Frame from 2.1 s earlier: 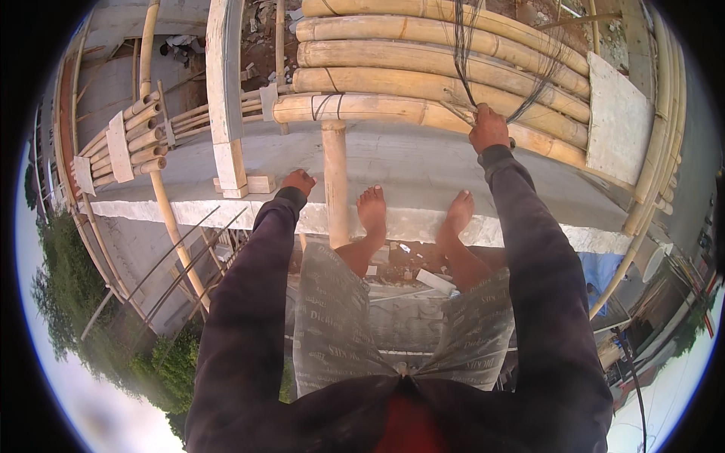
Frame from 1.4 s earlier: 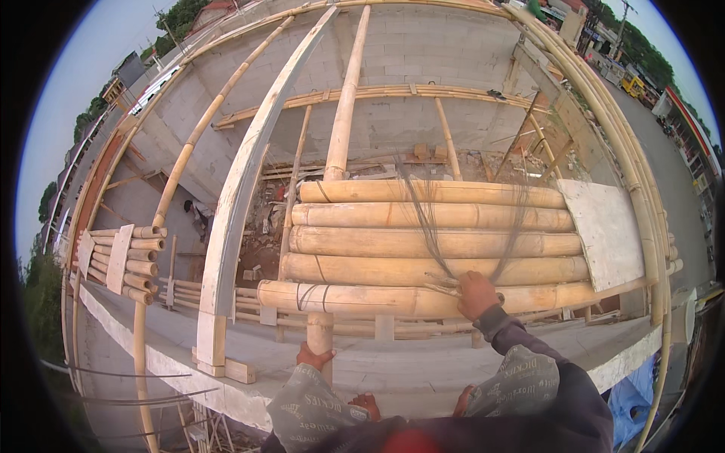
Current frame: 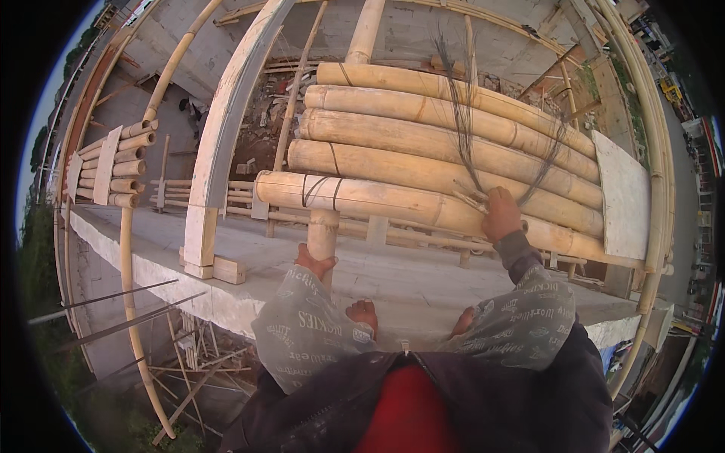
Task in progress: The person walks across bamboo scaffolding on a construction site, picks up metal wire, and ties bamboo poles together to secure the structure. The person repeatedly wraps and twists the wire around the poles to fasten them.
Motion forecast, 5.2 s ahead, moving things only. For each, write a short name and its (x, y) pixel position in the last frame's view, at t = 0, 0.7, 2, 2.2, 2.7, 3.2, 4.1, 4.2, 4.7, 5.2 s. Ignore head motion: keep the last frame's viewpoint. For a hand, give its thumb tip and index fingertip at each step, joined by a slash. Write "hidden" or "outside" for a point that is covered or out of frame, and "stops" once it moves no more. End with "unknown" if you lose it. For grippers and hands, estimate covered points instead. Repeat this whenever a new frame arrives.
bundle of black tie wire: (489, 197) (492, 198) (485, 198) (484, 198) (491, 200) (491, 203) (504, 210) (520, 231) (556, 404) (572, 446)
long-handled metal pincers: (478, 204) (477, 205) (461, 193) (461, 194) (479, 205) (479, 207) (485, 211) (500, 225) (547, 433) (568, 451)
left hand: (335, 261)/(312, 253) (331, 263)/(311, 255) (318, 244)/(300, 239) (320, 248)/(298, 241) (335, 255)/(311, 251) (336, 258)/(311, 252) (327, 201)/(314, 181) (336, 214)/(326, 193) (396, 261)/(386, 253) (519, 281)/(512, 270)
right hand: (490, 208)/(491, 201) (490, 208)/(491, 200) (473, 207)/(475, 198) (477, 208)/(477, 198) (491, 210)/(493, 202) (492, 214)/(494, 205) (505, 225)/(503, 217) (522, 248)/(520, 236) (544, 449)/(558, 425) outside

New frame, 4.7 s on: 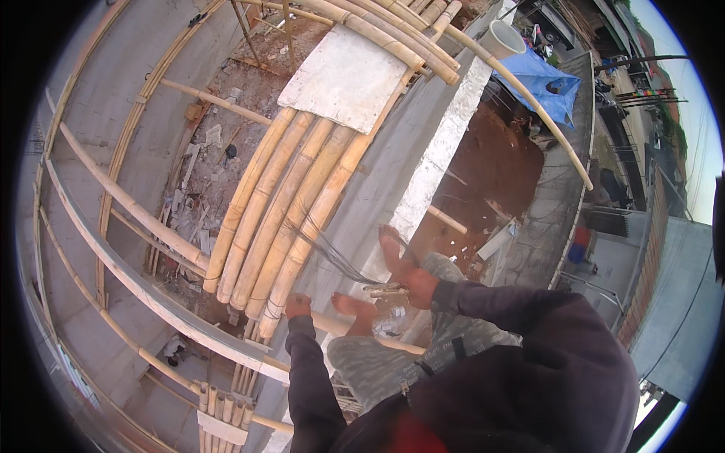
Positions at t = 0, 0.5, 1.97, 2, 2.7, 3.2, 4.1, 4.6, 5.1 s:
bundle of black tie wire: (379, 282) (486, 229) (562, 117) (560, 108) (525, 19) outside outside (389, 31) (381, 32)
long-handled metal pincers: (393, 291) (486, 234) (564, 123) (562, 114) (542, 29) (541, 0) outside (390, 27) (382, 32)
left hand: (306, 296)/(303, 296) (327, 259)/(322, 258) (440, 73)/(435, 76) (446, 71)/(440, 73) (528, 18)/(533, 26) outside outside (395, 30)/(390, 31) (392, 35)/(379, 35)
right hand: (404, 294)/(397, 282) (491, 247)/(491, 242) (567, 133)/(567, 134) (566, 124)/(567, 125) (541, 31)/(535, 27) outside (517, 43)/(518, 46) (474, 48)/(474, 45) (441, 42)/(440, 39)

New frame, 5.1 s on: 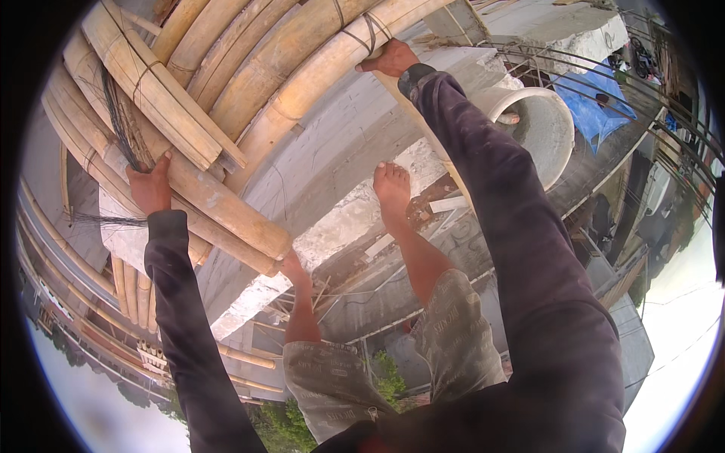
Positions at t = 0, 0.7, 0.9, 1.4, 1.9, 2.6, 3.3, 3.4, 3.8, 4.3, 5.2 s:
bundle of black tie wire: (138, 170) (140, 166) (138, 169) (135, 168) (144, 168) (140, 167) (150, 170) (153, 165) (154, 161) (153, 163) (148, 179)
long-handled metal pincers: (145, 156) (145, 157) (141, 156) (141, 157) (148, 156) (143, 154) (155, 155) (155, 147) (153, 140) (153, 142) (150, 164)
white plastic mortar bucket: (523, 138) (523, 138) (511, 149) (531, 130) (543, 120) stops
right hand: (360, 70)/(378, 46) (525, 165)/(537, 167) (530, 184)/(535, 195) (520, 172)/(520, 167) (514, 184)/(508, 185) (373, 68)/(390, 41) (379, 74)/(391, 41) (378, 68)/(382, 45) (380, 59)/(388, 46) (384, 62)/(394, 49) (379, 67)/(382, 48)

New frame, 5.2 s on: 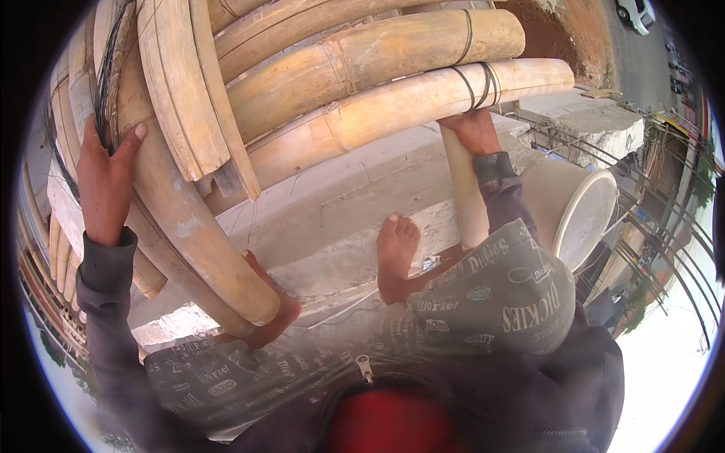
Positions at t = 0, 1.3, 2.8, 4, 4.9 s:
bundle of black tie wire: (104, 142) (98, 141) (158, 447) (139, 434) (119, 450)
long-handled metal pincers: (116, 119) (103, 107) (153, 438) (128, 423) (96, 427)
left hand: (138, 123)/(109, 111) (111, 131)/(109, 115) (170, 450)/(161, 438) (142, 435)/(118, 415) outside/(118, 449)
right hand: (439, 113)/(447, 93) (440, 86)/(448, 78) (219, 106)/(238, 33) (123, 433)/(137, 411) (107, 436)/(106, 429)

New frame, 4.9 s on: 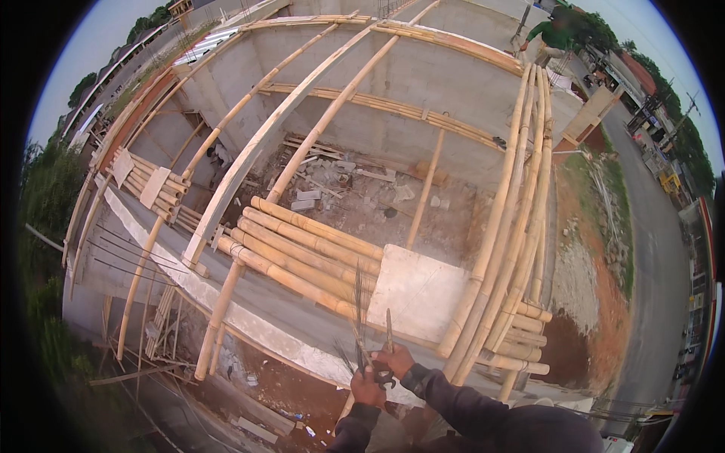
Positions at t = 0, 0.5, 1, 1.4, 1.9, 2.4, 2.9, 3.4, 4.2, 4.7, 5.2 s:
bundle of black tie wire: (362, 365) (303, 356) (312, 351) (301, 354) (378, 357) (542, 266) (495, 313) (461, 340) (469, 342) (471, 367) (484, 397)
long-handled metal pincers: (389, 345) (374, 342) (345, 369) (326, 372) (383, 361) (543, 271) (491, 309) (457, 334) (473, 342) (471, 363) (484, 392)
left hand: (369, 368)/(374, 364) (300, 350)/(311, 362) (316, 345)/(335, 345) (300, 347)/(318, 352) (336, 359)/(341, 363) (290, 409)/(287, 407) (301, 404)/(298, 401) (301, 417)/(298, 413) (425, 207)/(432, 150) (447, 225)/(442, 189) (309, 387)/(307, 376)
right hand: (375, 353)/(379, 352) (364, 356)/(365, 340) (344, 380)/(346, 368) (331, 388)/(326, 369) (388, 373)/(387, 360) (536, 278)/(543, 274) (492, 321)/(494, 316) (462, 352)/(464, 352) (471, 357)/(476, 353) (470, 383)/(475, 378) (481, 408)/(484, 405)

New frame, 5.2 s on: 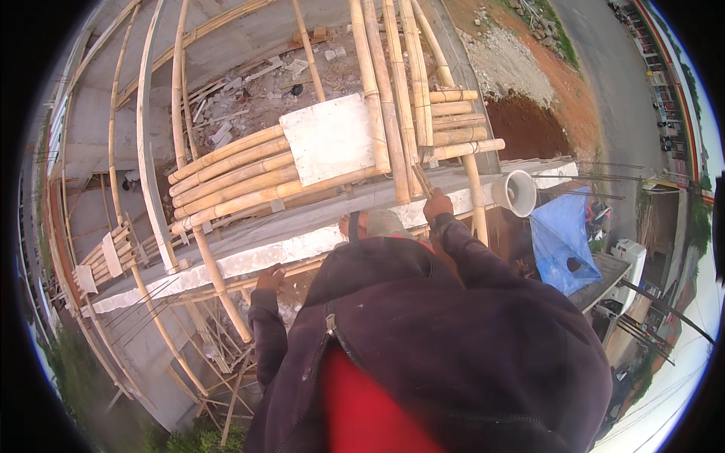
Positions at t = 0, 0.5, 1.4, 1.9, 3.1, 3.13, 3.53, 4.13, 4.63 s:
bundle of black tie wire: (428, 189) (410, 190) (319, 151) (272, 138) (214, 178) (212, 178) (205, 197) (212, 167) (228, 177)
long-handled metal pincers: (425, 185) (406, 187) (309, 146) (265, 131) (209, 180) (207, 181) (201, 197) (207, 174) (225, 183)
left hand: (283, 268)/(279, 262) (312, 302)/(307, 294) (334, 315)/(331, 315) (312, 329)/(314, 326) (268, 341)/(268, 335) (262, 339)/(261, 334) (228, 321)/(228, 321) (212, 324)/(215, 325) (203, 260)/(199, 261)
right hand: (431, 200)/(434, 196) (418, 196)/(421, 194) (322, 156)/(326, 151) (271, 142)/(277, 134) (217, 182)/(220, 175) (215, 185)/(219, 177) (208, 201)/(211, 196) (215, 175)/(216, 170) (232, 184)/(234, 180)

